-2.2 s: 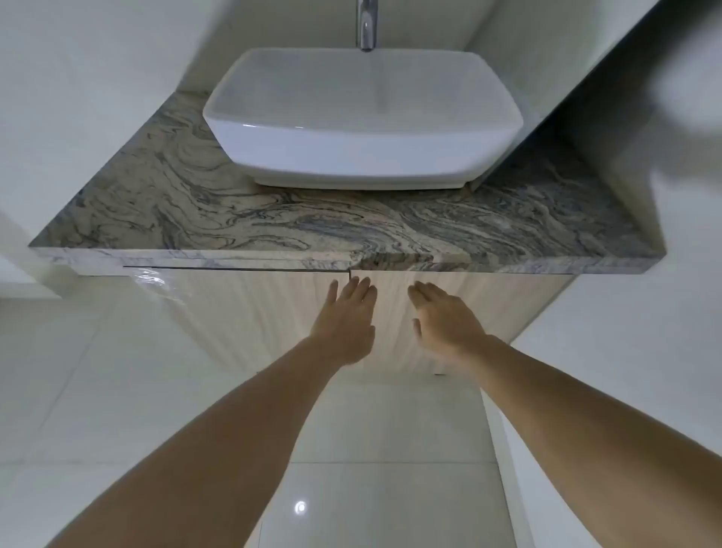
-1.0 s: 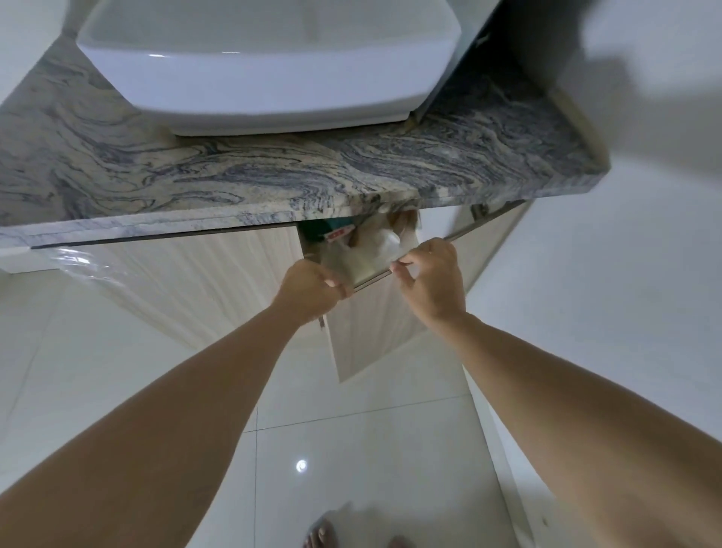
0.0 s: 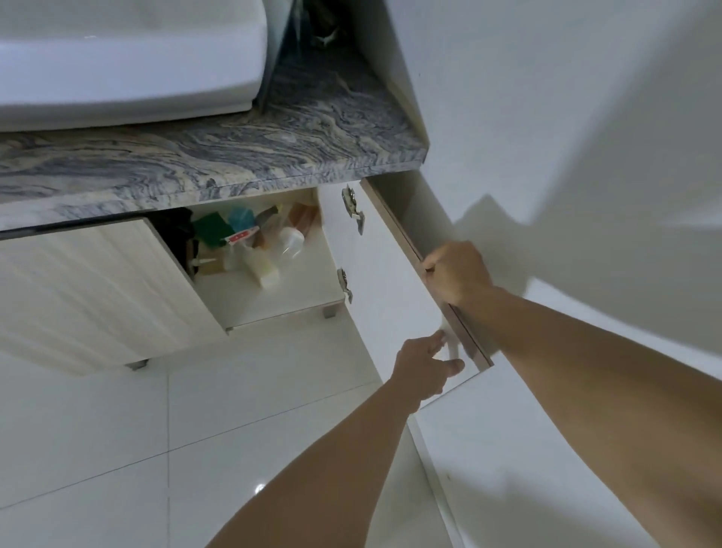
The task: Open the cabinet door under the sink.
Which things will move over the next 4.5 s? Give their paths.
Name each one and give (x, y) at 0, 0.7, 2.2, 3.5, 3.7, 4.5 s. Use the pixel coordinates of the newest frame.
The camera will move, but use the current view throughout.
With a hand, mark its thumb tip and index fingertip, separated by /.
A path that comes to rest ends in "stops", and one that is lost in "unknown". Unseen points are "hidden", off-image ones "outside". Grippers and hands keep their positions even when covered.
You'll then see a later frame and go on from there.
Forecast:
light wood cabinet door: (412, 299) (408, 258) stops
light wood cabinet door: (96, 294) (96, 294) (74, 355) outside outside outside
left hand: (465, 363)/(441, 331) (310, 318)/(297, 308) outside outside outside (77, 334)/(58, 308)
right hand: (438, 280)/(430, 280) (362, 262)/(350, 249) (60, 350)/(55, 353) outside outside (180, 297)/(194, 278)

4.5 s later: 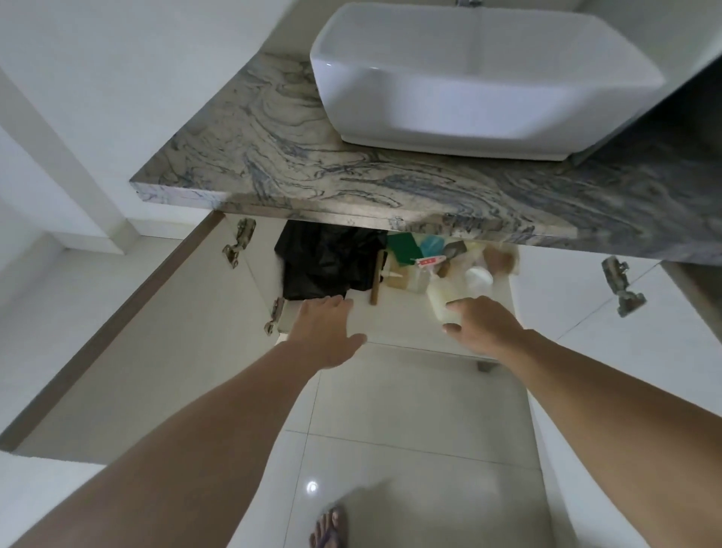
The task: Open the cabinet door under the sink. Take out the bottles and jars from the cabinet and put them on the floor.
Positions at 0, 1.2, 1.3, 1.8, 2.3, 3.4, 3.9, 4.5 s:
cream square pump bottle: (443, 296) (443, 296) (443, 296) (445, 300) (450, 308) (464, 321) (460, 374) (434, 384)
small clear pump bottle: (419, 278) (419, 278) (419, 278) (421, 285) (425, 282) (427, 312) (431, 363) (414, 380)
left hand: (366, 330)/(349, 299) (419, 323)/(409, 302) (419, 320)/(411, 298) (419, 293)/(419, 278) (427, 287)/(420, 277) (438, 315)/(421, 293) (438, 376)/(433, 355) (416, 393)/(415, 378)
right hand: (442, 325)/(449, 308) (455, 311)/(463, 304) (450, 307)/(458, 302) (436, 292)/(445, 276) (437, 305)/(442, 284) (457, 320)/(482, 298) (458, 382)/(467, 359) (427, 391)/(446, 383)

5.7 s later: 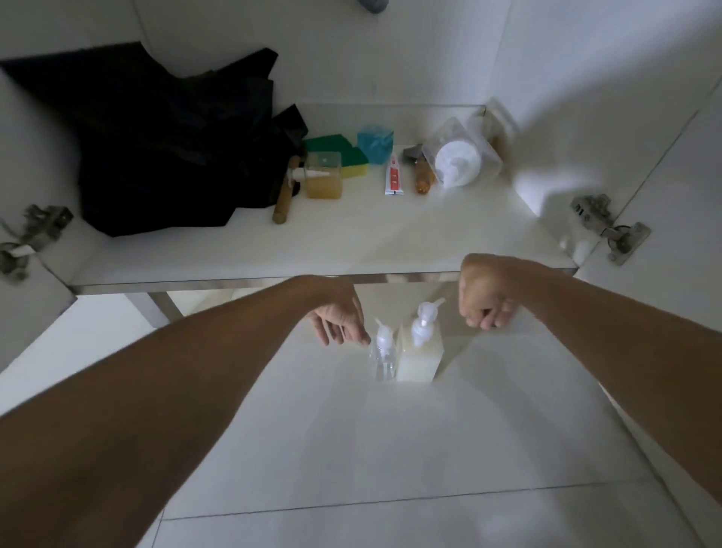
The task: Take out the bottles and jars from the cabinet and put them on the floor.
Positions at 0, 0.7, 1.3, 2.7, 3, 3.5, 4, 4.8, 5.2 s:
yellow square pump bottle: (323, 176) (323, 176) (345, 185) (460, 207) (458, 205) (452, 201) (449, 200) (453, 199) (440, 224)
blue square pump bottle: (375, 145) (375, 145) (375, 145) (375, 145) (375, 145) (375, 145) (381, 143) (372, 166) (378, 220)
left hand: (367, 345)/(358, 333) (288, 199)/(277, 192) (294, 197)/(284, 174) (420, 172)/(406, 164) (400, 176)/(380, 161) (392, 173)/(379, 155) (392, 150)/(371, 129) (391, 163)/(357, 160) (391, 228)/(353, 194)
right hand: (481, 323)/(477, 323) (348, 177)/(349, 167) (347, 187)/(354, 160) (460, 224)/(479, 198) (455, 223)/(474, 196) (449, 218)/(471, 194) (446, 219)/(469, 198) (446, 213)/(468, 183) (428, 233)/(454, 200)

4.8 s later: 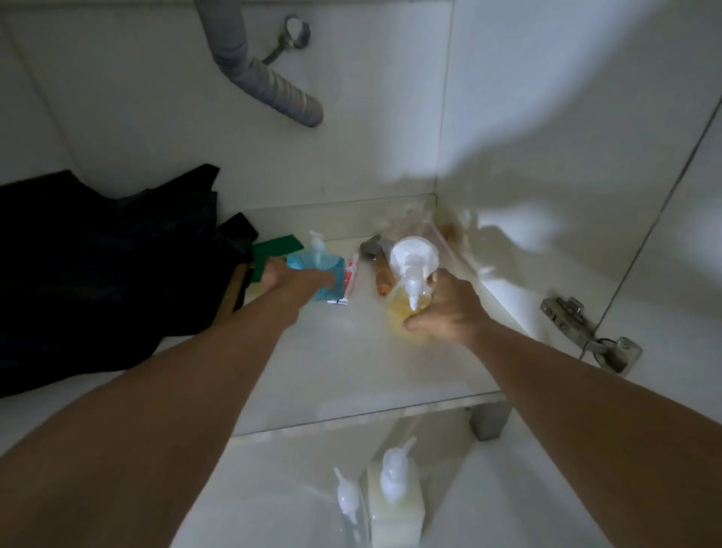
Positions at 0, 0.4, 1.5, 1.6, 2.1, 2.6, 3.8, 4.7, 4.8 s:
yellow square pump bottle: (410, 307) (390, 358) outside outside (446, 532) (448, 526) stops
blue square pump bottle: (317, 276) (317, 356) outside outside (316, 544) stops
clear plastic container: (411, 246) (411, 246) (411, 246) (411, 246) (411, 246) (411, 246) (421, 259) (403, 261) (395, 275)
left hand: (336, 274)/(301, 270) (332, 367)/(287, 323) outside/(281, 538) outside/(289, 530) outside/(305, 509) outside/(290, 528) (409, 275)/(403, 264) (368, 241)/(384, 281) (355, 245)/(367, 283)
right hand: (405, 325)/(425, 285) (375, 376)/(406, 320) outside outside (422, 544)/(486, 523) (485, 484)/(478, 465) (453, 244)/(468, 257) (446, 252)/(448, 272) (436, 252)/(437, 274)

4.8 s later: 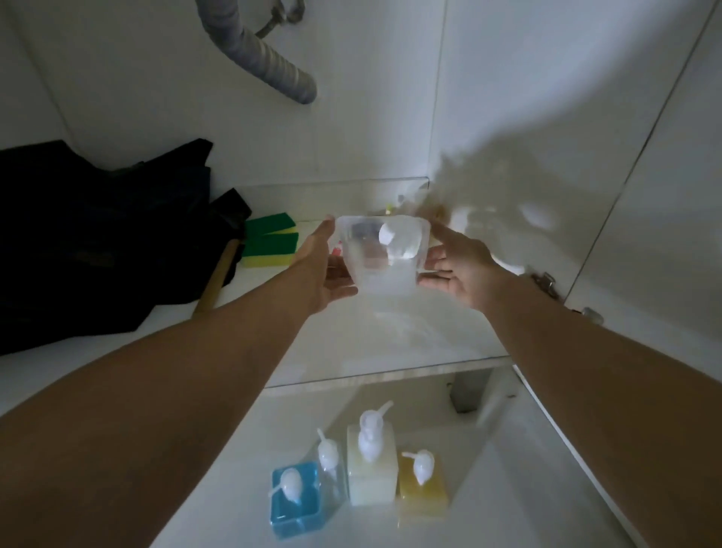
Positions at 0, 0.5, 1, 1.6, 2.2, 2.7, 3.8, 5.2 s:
clear plastic container: (382, 253) (269, 433) outside (226, 544) (237, 529) stops
amber jar with white pump lid: (404, 236) (404, 236) (404, 236) (404, 236) (404, 236) (404, 236) (426, 235) (413, 244)
left hand: (340, 218)/(352, 256) (193, 405)/(189, 403) outside outside/(167, 533) (210, 397)/(207, 395) (308, 286)/(301, 265) (384, 236)/(393, 235) (409, 205)/(407, 191)
right hand: (418, 227)/(420, 249) (306, 373)/(310, 360) (257, 508)/(248, 505) (252, 510)/(242, 516) (297, 364)/(289, 364) (389, 269)/(390, 264) (448, 229)/(461, 224) (422, 216)/(425, 196)

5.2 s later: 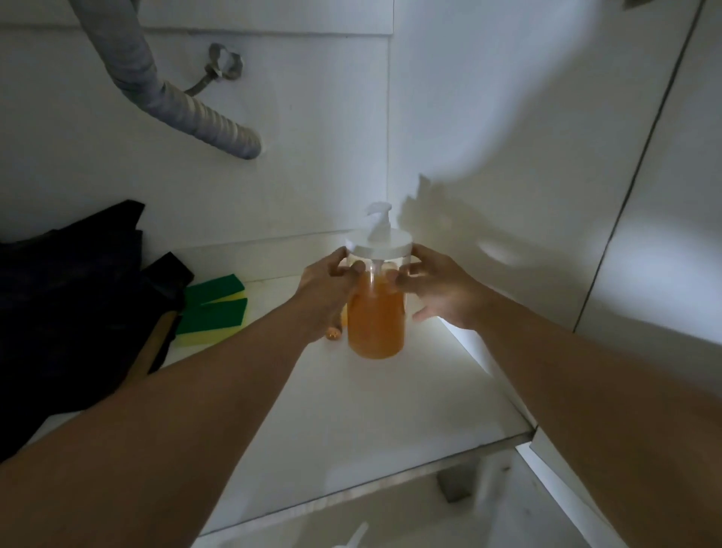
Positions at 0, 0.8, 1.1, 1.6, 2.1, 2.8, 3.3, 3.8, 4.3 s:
amber jar with white pump lid: (376, 303) (501, 425) outside outside outside (519, 536) stops
red and white toothpaste tube: (288, 323) (288, 323) (288, 323) (288, 323) (288, 323) (288, 323) (288, 323) (295, 310) (297, 323)
left hand: (365, 265)/(362, 249) (516, 448)/(468, 351) outside/(534, 521) outside outside (382, 489)/(358, 421) (289, 373)/(269, 342) (294, 311)/(272, 308) (291, 321)/(267, 331)
right hand: (381, 278)/(382, 254) (570, 443)/(555, 368) outside outside outside (462, 434)/(474, 422) (377, 328)/(372, 326) (338, 303)/(335, 299) (355, 321)/(354, 314)

